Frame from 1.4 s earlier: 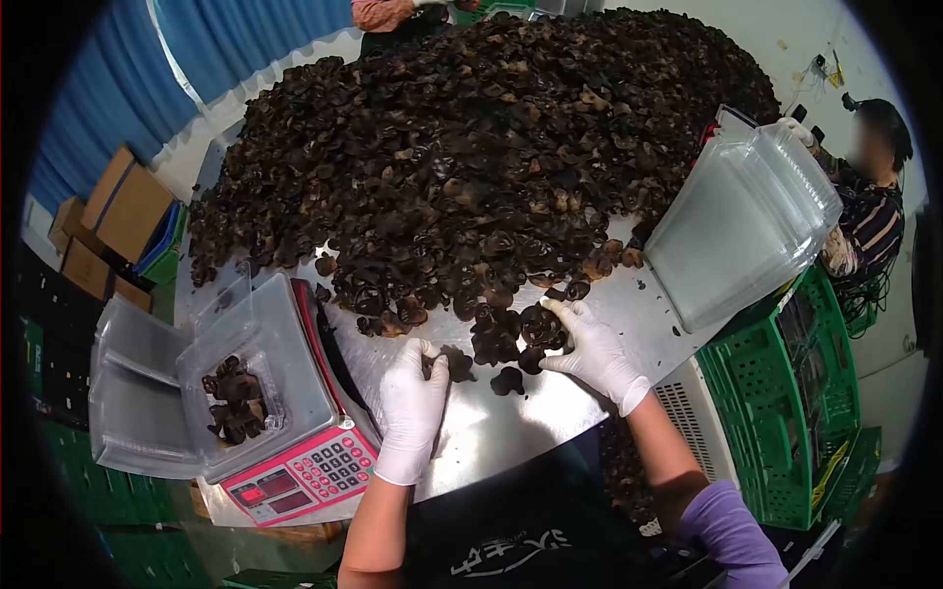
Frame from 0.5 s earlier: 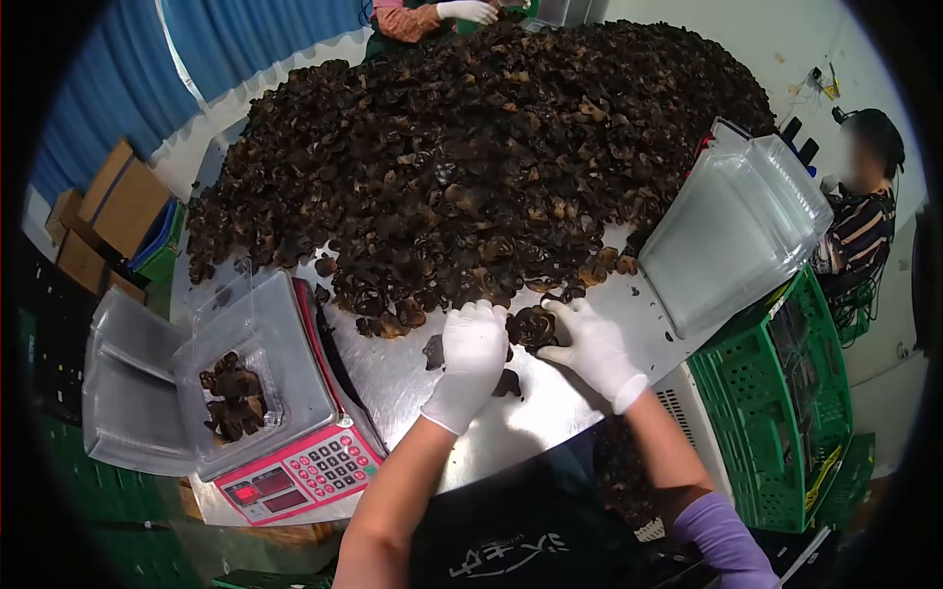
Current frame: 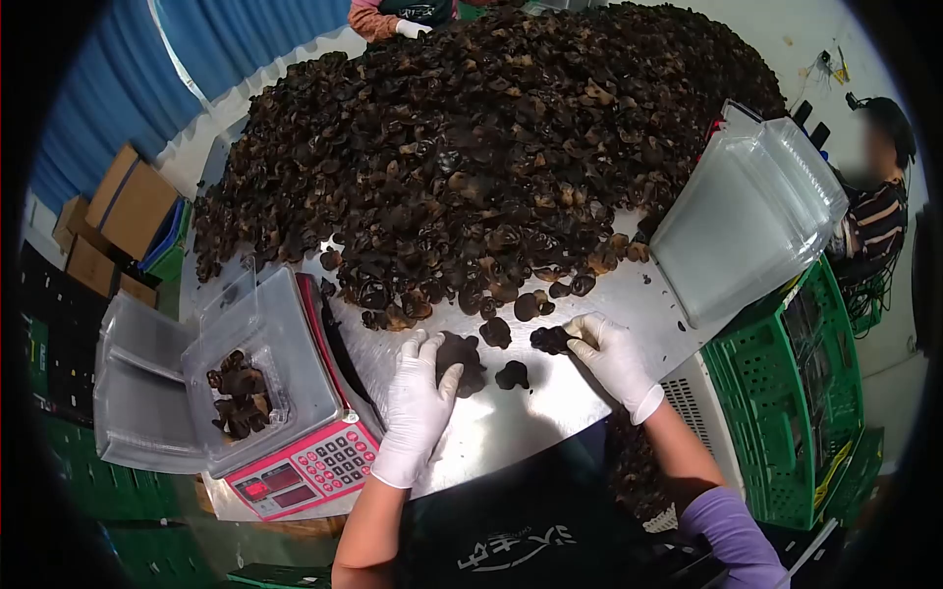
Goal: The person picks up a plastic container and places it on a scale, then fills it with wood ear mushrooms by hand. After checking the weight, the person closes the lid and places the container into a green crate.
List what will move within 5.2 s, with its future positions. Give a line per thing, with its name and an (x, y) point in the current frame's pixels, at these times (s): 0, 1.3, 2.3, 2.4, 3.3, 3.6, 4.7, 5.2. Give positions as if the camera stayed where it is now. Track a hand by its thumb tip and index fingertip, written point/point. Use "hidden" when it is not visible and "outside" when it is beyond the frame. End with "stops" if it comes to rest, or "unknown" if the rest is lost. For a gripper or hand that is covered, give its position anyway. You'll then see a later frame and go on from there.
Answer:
handful of wood ear mushrooms: (460, 362) (224, 393) (236, 392) (236, 392) (236, 392) (236, 392) hidden hidden
handful of wood ear mushrooms: hidden hidden hidden hidden (464, 316) (467, 279) (241, 391) (246, 398)
left hand: (455, 371)/(436, 339) (231, 424)/(193, 383) (466, 303)/(453, 305) (455, 307)/(444, 313) (472, 312)/(466, 311) (471, 281)/(460, 258) (230, 419)/(199, 390) (195, 433)/(179, 401)
right hand: (564, 348)/(570, 326) (243, 414)/(219, 366) (529, 315)/(526, 305) (522, 304)/(525, 287) (531, 303)/(532, 278) (525, 315)/(530, 306) (223, 396)/(210, 358) (228, 322)/(228, 304)

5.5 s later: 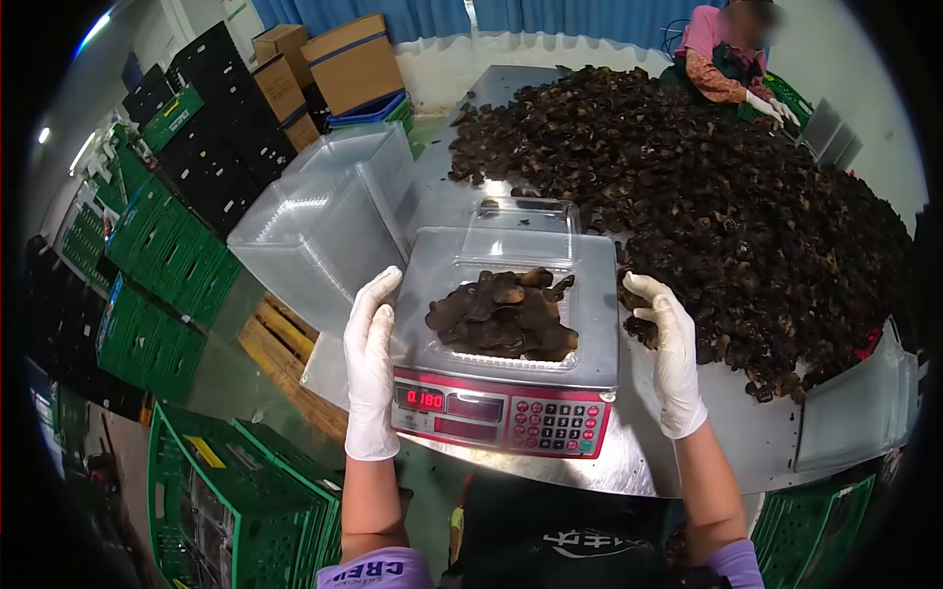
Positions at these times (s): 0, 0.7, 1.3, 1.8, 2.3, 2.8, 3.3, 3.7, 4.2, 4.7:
clear plastic clamshell container: (510, 292) (510, 292) (510, 292) (510, 292) (509, 304) (508, 315) (470, 358) (166, 475) (188, 584) (213, 587)
single dark wood ear mushroom: hidden hidden (663, 301) (582, 258) (548, 289) hidden hidden hidden hidden hidden
left hand: (389, 311)/(396, 276) (439, 344)/(446, 322) (439, 346)/(442, 321) (427, 259)/(415, 240) (410, 211)/(449, 232) (444, 347)/(444, 319) (405, 428)/(392, 382) (165, 547)/(149, 530) unknown
right hand: (655, 297)/(627, 283) (593, 369)/(600, 335) (665, 299)/(663, 295) (596, 271)/(589, 257) (612, 335)/(607, 315) (574, 359)/(573, 354) (552, 423)/(552, 389) (478, 473)/(461, 454) (455, 476)/(446, 475) (467, 463)/(457, 460)

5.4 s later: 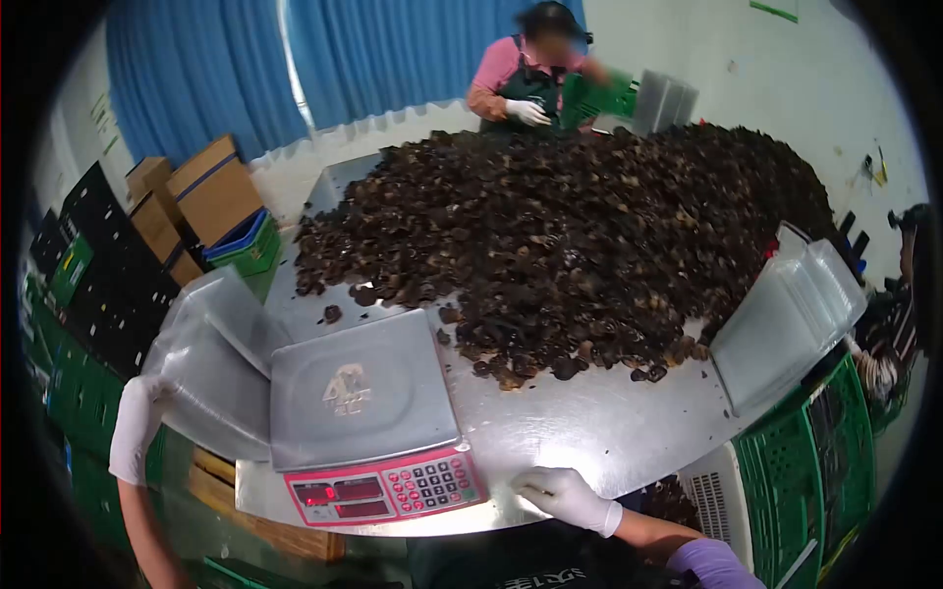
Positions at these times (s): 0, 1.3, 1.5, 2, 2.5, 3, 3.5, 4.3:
small bunch of wood ear mushrooms: hidden hidden hidden (543, 429) (557, 441) (557, 441) (553, 447) (586, 461)
left hand: (166, 404)/(167, 393) (565, 486)/(543, 439) (569, 480)/(542, 432) (568, 477)/(559, 442) (506, 405)/(497, 382) (534, 414)/(522, 407) (537, 457)/(536, 433) (573, 474)/(574, 450)
right hand: (520, 492)/(512, 485) (548, 402)/(539, 375) (592, 402)/(589, 353) (588, 434)/(590, 419) (606, 458)/(603, 444) (623, 455)/(625, 446) (616, 422)/(623, 413) (663, 459)/(664, 446)

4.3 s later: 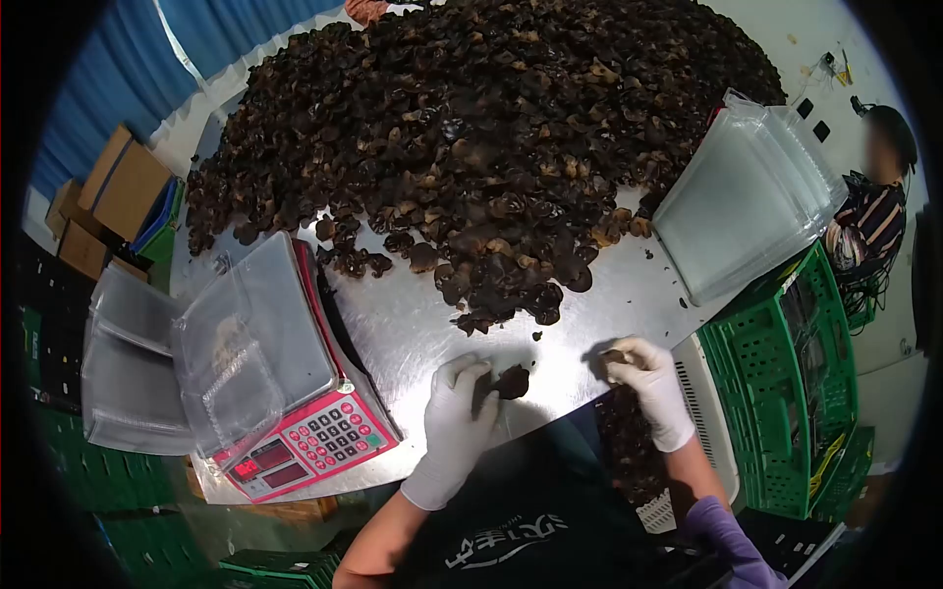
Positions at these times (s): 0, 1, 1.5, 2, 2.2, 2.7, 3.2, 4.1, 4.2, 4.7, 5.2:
small bunch of wood ear mushrooms: (501, 384) (493, 401) (234, 407) (240, 410) stops
left hand: (492, 399)/(485, 370) (505, 396)/(500, 380) (252, 419)/(230, 394) (271, 427)/(238, 381) (452, 375)/(447, 344) (490, 328)/(466, 299) (471, 329)/(468, 313) (546, 397)/(518, 351) (613, 491)/(626, 459) (456, 306)/(449, 302) (461, 324)/(458, 304)
right hand: (605, 371)/(604, 355) (555, 395)/(561, 378) (267, 418)/(270, 378) (505, 312)/(514, 267) (545, 316)/(557, 270) (578, 334)/(596, 272) (548, 288)/(553, 237) (560, 328)/(556, 309) (564, 322)/(560, 303) (505, 361)/(495, 342) (515, 297)/(512, 287)

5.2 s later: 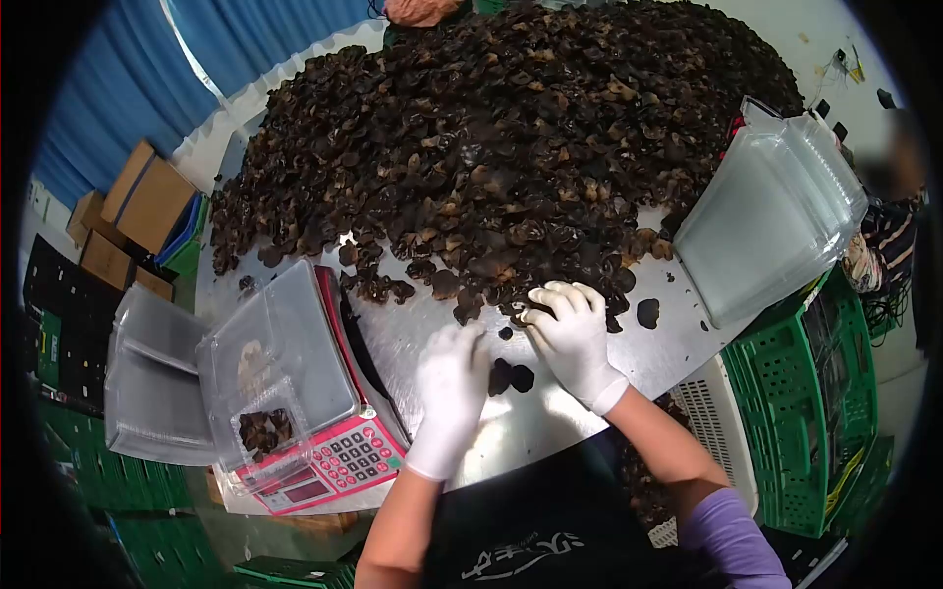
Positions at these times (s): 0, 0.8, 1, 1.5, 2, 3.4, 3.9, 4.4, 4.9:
loose cluster of wood ear mushrooms: (510, 377) (510, 377) (510, 377) (510, 377) (510, 377) (510, 377) (510, 377) (510, 377) (497, 363)
left hand: (481, 352)/(479, 332) (498, 313)/(496, 303) (506, 321)/(495, 300) (494, 330)/(488, 310) (475, 286)/(471, 287) (486, 348)/(475, 337) (474, 339)/(465, 335) (457, 326)/(446, 324) (528, 363)/(508, 337)
right hand: (535, 325)/(531, 316) (627, 320)/(617, 309) (627, 327)/(618, 319) (636, 332)/(628, 326) (636, 337)/(628, 328) (554, 327)/(550, 319) (543, 332)/(538, 325) (554, 303)/(543, 284) (502, 336)/(494, 298)

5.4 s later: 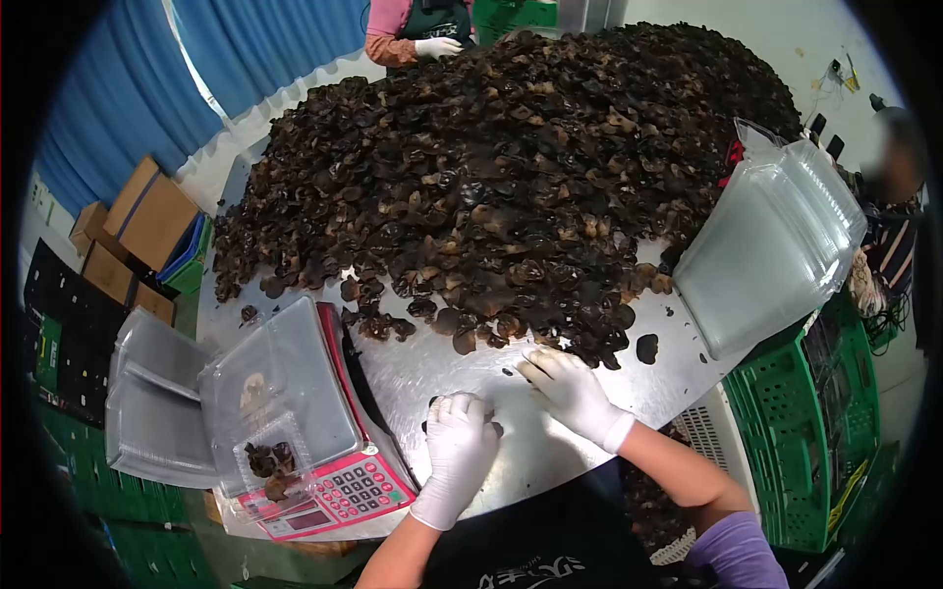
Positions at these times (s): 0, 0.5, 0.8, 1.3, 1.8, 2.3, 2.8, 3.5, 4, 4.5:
loose cluster of wood ear mushrooms: (469, 420) (475, 417) (481, 423) (487, 428) stops
left hand: (487, 426)/(486, 411) (491, 426)/(484, 405) (475, 436)/(463, 401) (461, 384)/(450, 373) (497, 349)/(496, 338) (464, 369)/(467, 353) (459, 394)/(460, 377) (426, 470)/(418, 429) (438, 407)/(433, 401) (448, 416)/(441, 402)
right hand: (535, 393)/(520, 365) (520, 385)/(516, 375) (699, 476)/(705, 463) (526, 348)/(522, 330) (543, 392)/(538, 380) (553, 343)/(547, 331) (552, 376)/(554, 364) (668, 447)/(678, 434) (568, 414)/(568, 400) (581, 385)/(580, 366)

